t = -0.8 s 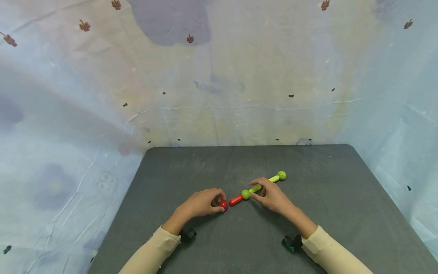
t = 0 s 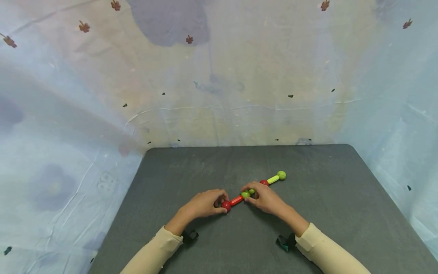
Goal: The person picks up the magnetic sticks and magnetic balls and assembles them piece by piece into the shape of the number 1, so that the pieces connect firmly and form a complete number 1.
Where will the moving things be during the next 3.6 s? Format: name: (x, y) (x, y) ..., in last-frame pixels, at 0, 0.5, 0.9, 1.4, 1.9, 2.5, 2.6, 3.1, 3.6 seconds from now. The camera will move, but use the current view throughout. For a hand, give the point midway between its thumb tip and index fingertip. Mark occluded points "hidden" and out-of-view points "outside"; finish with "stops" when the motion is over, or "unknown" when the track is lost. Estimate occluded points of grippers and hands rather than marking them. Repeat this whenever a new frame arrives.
red magnetic ball: (227, 205) (229, 209) (232, 213) (237, 219) (240, 222) (243, 224) (244, 224) (247, 226) (249, 228)
green and red magnetic stick-and-ball chain: (258, 187) (258, 188) (259, 190) (263, 192) (262, 189) (256, 187) (256, 187) (255, 187) (249, 187)
left hand: (225, 208) (227, 212) (230, 216) (236, 222) (238, 224) (241, 227) (242, 227) (245, 229) (246, 230)
right hand: (241, 197) (243, 197) (250, 197) (250, 203) (250, 202) (248, 201) stops

